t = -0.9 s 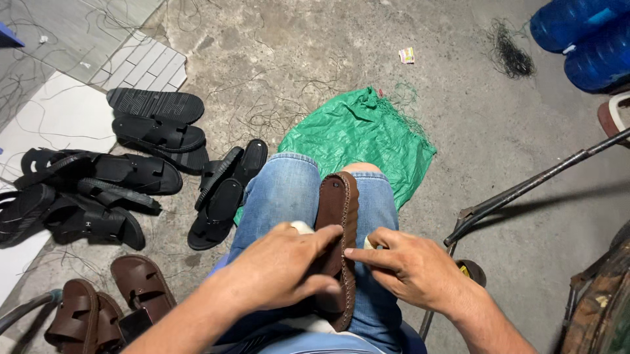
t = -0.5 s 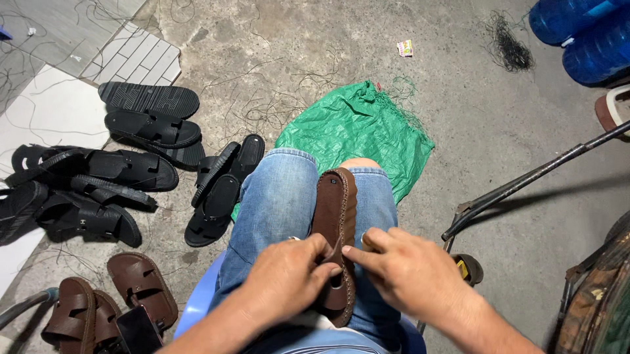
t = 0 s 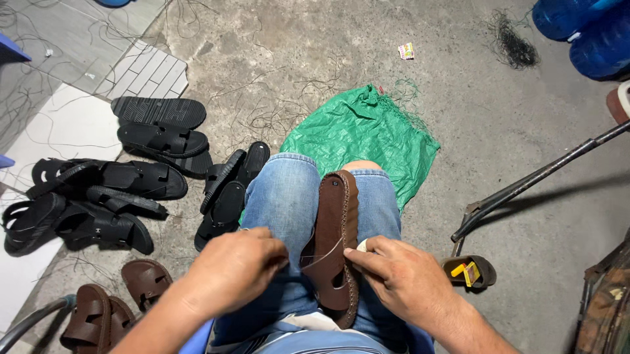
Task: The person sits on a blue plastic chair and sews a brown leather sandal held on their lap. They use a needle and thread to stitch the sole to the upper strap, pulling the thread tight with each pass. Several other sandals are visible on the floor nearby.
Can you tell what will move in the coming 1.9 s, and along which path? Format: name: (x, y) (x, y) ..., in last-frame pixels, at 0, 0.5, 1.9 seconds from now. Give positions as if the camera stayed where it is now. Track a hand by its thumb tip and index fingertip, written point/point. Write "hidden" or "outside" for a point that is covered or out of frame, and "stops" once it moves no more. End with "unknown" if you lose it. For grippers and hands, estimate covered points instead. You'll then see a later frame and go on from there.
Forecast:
stitching awl needle: (365, 249) (368, 251) (511, 233)
light sewing thread: (321, 258) (332, 246) (331, 249)
left hand: (281, 264)/(279, 261) (322, 252)/(326, 234) (323, 285)/(333, 283)
right hand: (359, 271)/(346, 252) (357, 272)/(346, 250) (519, 198)/(524, 208)

